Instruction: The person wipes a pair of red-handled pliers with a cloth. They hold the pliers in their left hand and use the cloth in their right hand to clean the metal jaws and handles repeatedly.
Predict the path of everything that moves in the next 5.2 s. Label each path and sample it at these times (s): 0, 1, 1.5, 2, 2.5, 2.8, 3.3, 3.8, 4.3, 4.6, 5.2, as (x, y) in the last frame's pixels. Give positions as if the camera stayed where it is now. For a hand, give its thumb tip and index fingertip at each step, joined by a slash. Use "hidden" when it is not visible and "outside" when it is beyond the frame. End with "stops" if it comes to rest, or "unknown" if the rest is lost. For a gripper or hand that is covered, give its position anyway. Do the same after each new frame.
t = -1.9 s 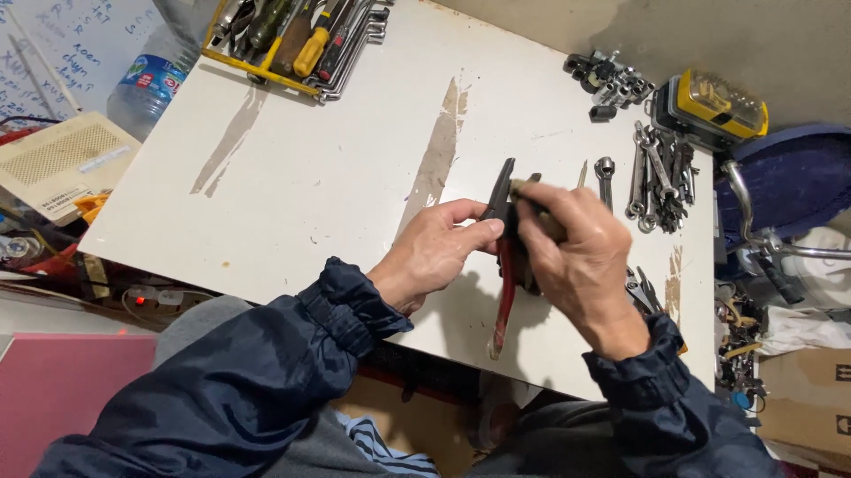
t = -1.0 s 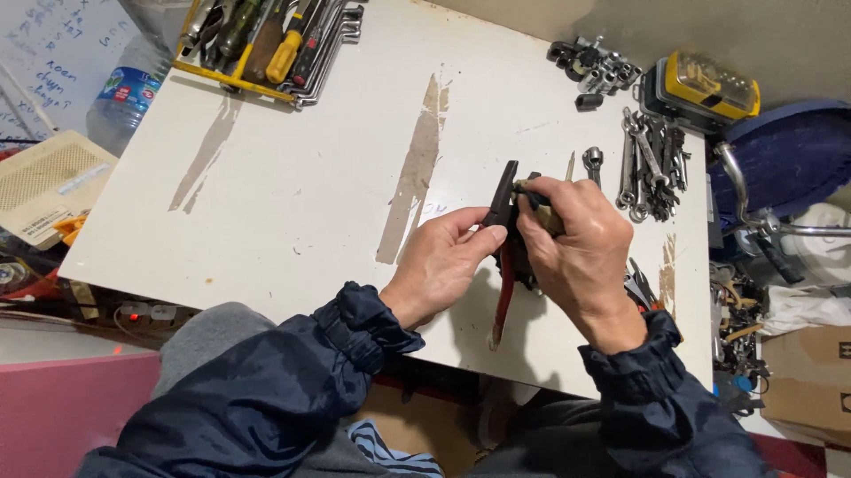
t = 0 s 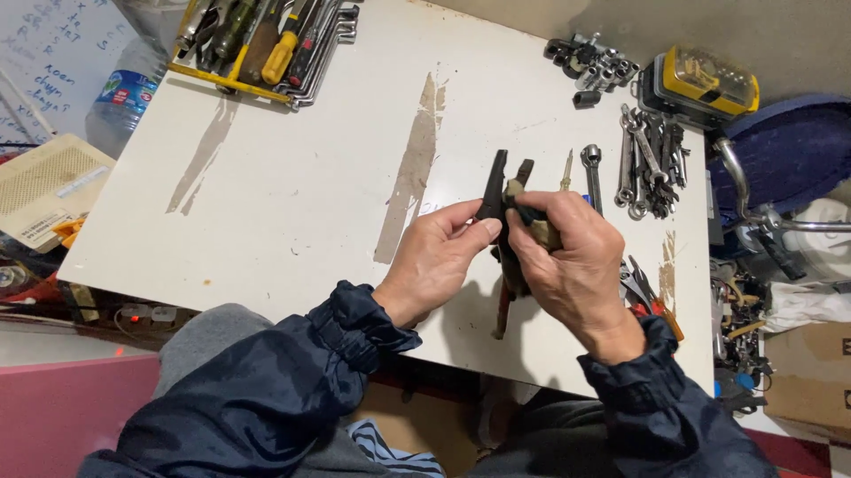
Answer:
red-handled pliers: (499, 236) (499, 241) (502, 247) (508, 256) (511, 254) (512, 260) (489, 243) (502, 262) (497, 250) (503, 250) (485, 247)
camouflage cloth: (529, 232) (546, 231) (551, 231) (568, 215) (561, 230) (559, 232) (569, 218) (546, 234) (550, 216) (550, 223) (515, 215)
left hand: (501, 219)/(505, 194) (503, 252)/(509, 230) (501, 259)/(510, 242) (501, 241)/(511, 234) (517, 254)/(504, 220) (525, 307)/(497, 275) (495, 267)/(489, 274) (509, 290)/(499, 301) (516, 263)/(519, 276) (517, 267)/(523, 276) (488, 286)/(503, 266)
right hand: (515, 212)/(516, 199) (547, 193)/(560, 172) (536, 229)/(546, 182) (596, 178)/(585, 163) (553, 198)/(573, 176) (552, 199)/(572, 185) (596, 175)/(603, 172) (534, 217)/(542, 197) (560, 201)/(562, 168) (533, 214)/(555, 170) (513, 216)/(510, 182)

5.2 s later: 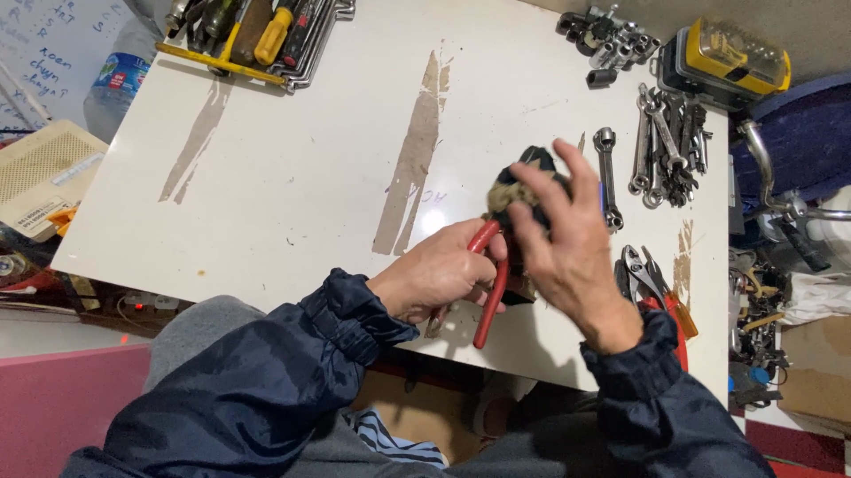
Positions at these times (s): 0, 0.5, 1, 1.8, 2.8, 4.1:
camouflage cloth: (521, 202) (523, 226) (544, 232) (522, 234) (526, 256) (532, 251)
left hand: (492, 277)/(508, 256) (483, 275)/(500, 262) (474, 267)/(491, 262) (474, 265)/(488, 263) (465, 252)/(479, 248) (495, 277)/(491, 218)
right hand: (519, 203)/(516, 167) (515, 205)/(522, 191) (570, 190)/(590, 165) (517, 208)/(519, 203) (527, 211)/(533, 206) (514, 214)/(535, 189)

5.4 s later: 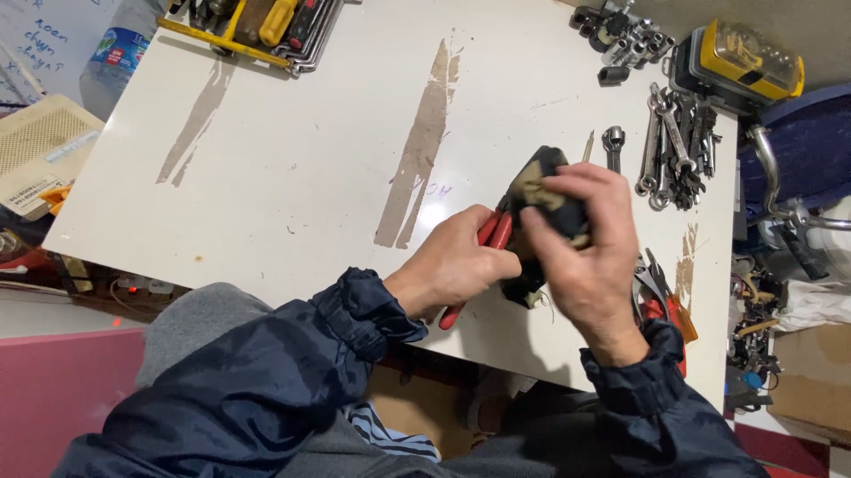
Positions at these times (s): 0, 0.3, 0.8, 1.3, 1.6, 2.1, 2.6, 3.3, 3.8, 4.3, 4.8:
red-handled pliers: (497, 230) (504, 236) (514, 242) (516, 242) (512, 240) (514, 251) (516, 246) (527, 248) (534, 250) (543, 248) (526, 243)
camouflage cloth: (543, 212) (541, 219) (565, 225) (538, 203) (579, 192) (554, 197) (555, 199) (563, 204) (587, 206) (593, 206) (575, 202)
left hand: (510, 265)/(501, 242) (511, 279)/(514, 254) (510, 290)/(522, 262) (511, 285)/(518, 265) (510, 285)/(521, 258) (510, 293)/(524, 268) (513, 294)/(536, 275) (500, 277)/(499, 281) (528, 280)/(521, 299) (541, 284)/(547, 295) (487, 265)/(490, 254)
right hand: (527, 211)/(549, 180) (554, 188)/(555, 174) (591, 161)/(590, 150) (547, 183)/(561, 159) (631, 148)/(608, 148) (559, 167)/(570, 153) (551, 189)/(564, 168) (570, 193)/(585, 168) (597, 178)/(612, 154) (602, 175)/(620, 152) (573, 179)/(604, 155)

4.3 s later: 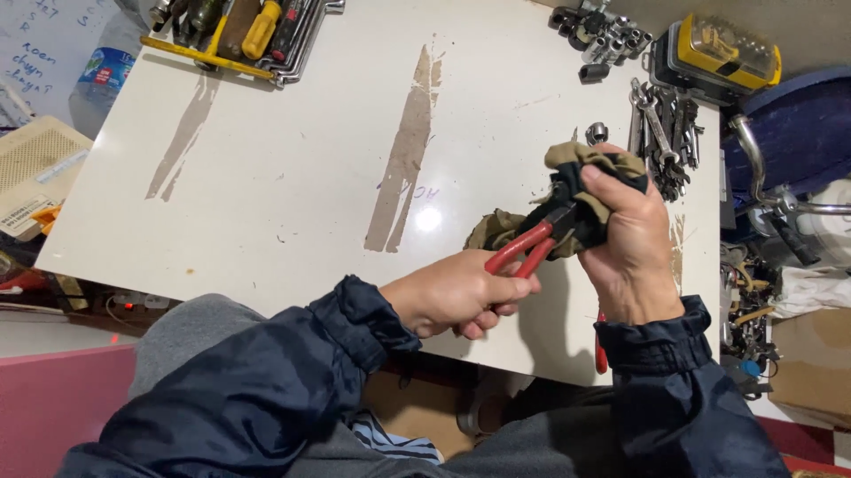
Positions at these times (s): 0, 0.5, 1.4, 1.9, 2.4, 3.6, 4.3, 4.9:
red-handled pliers: (528, 247) (513, 242) (522, 248) (512, 246) (493, 223) (480, 213) (516, 246) (516, 248)
camouflage cloth: (574, 203) (558, 200) (564, 199) (543, 199) (565, 194) (547, 192) (532, 221) (551, 249)
left hand: (527, 282)/(534, 293) (475, 266)/(478, 255) (523, 280)/(525, 292) (505, 277)/(500, 277) (496, 251)/(494, 270) (481, 242)/(472, 258) (489, 282)/(490, 269) (491, 279)/(489, 274)
right hand: (581, 172)/(598, 148) (554, 177)/(583, 153) (585, 158)/(597, 153) (527, 179)/(548, 170) (627, 142)/(583, 137) (599, 182)/(603, 167) (605, 152)/(579, 166) (603, 159)/(571, 176)

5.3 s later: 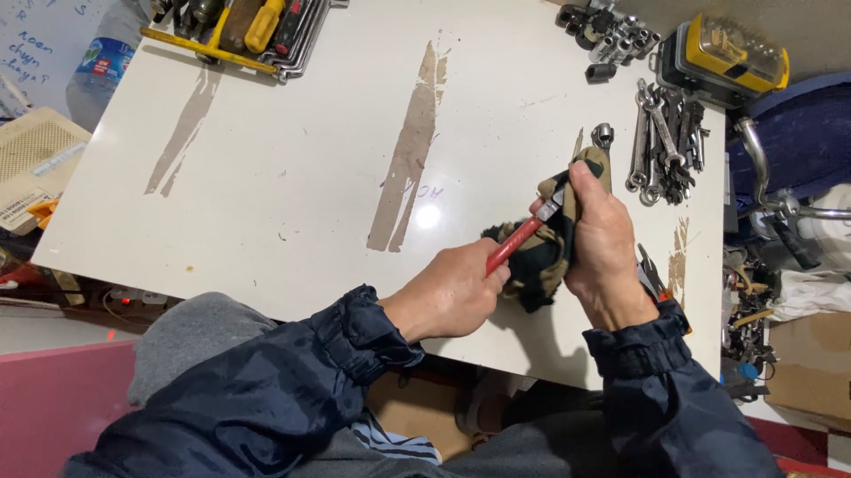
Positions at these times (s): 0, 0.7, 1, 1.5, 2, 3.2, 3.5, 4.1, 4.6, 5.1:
red-handled pliers: (516, 240) (496, 224) (507, 234) (513, 251) (517, 247) (511, 249) (511, 258) (523, 239) (490, 205) (510, 215)
camouflage cloth: (545, 243) (533, 249) (582, 193) (559, 209) (558, 194) (555, 237) (554, 235) (590, 203) (615, 178) (563, 166)
left hand: (497, 271)/(496, 268) (486, 251)/(477, 246) (494, 259)/(485, 263) (489, 279)/(487, 267) (499, 275)/(498, 271) (474, 260)/(478, 249) (482, 285)/(499, 260) (529, 271)/(538, 284) (499, 238)/(509, 241) (519, 254)/(527, 264)
right hand: (581, 164)/(548, 187) (533, 245)/(537, 212) (610, 170)/(603, 144) (598, 155)/(593, 165) (568, 157)/(653, 132) (542, 181)/(545, 196) (540, 186)/(555, 211) (664, 146)/(592, 151) (628, 160)/(607, 170) (565, 167)/(577, 152)

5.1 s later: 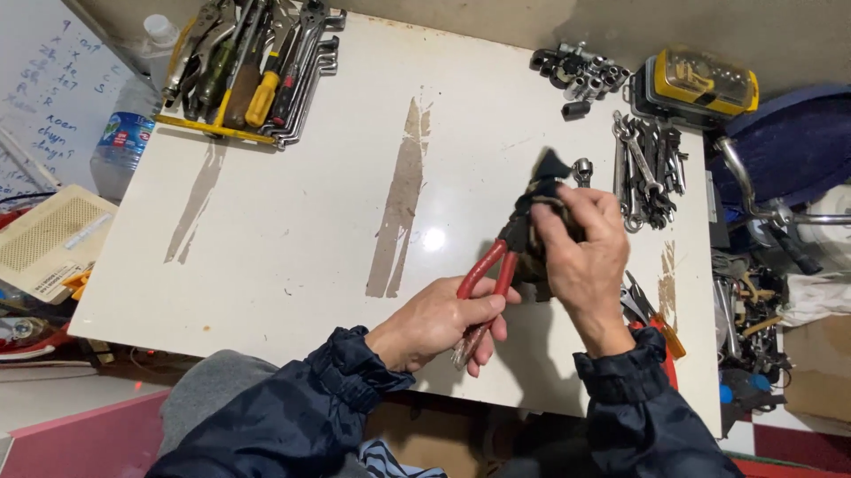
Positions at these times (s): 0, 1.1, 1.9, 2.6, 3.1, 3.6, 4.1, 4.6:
red-handled pliers: (493, 263) (472, 267) (483, 265) (482, 265) (491, 266) (499, 276) stops
camouflage cloth: (540, 212) (502, 239) (528, 232) (514, 234) (542, 235) (546, 250) (548, 246) (530, 250)
left hand: (503, 300)/(513, 306) (458, 292)/(461, 268) (462, 297)/(468, 278) (469, 295)/(472, 282) (476, 299)/(480, 289) (487, 303)/(491, 301) (505, 309)/(516, 315) (472, 302)/(476, 282)
right hand: (541, 214)/(551, 199) (498, 240)/(498, 224) (532, 217)/(532, 204) (514, 227)/(511, 214) (562, 206)/(557, 192) (583, 196)/(571, 189) (568, 201)/(564, 192) (531, 212)/(536, 198)

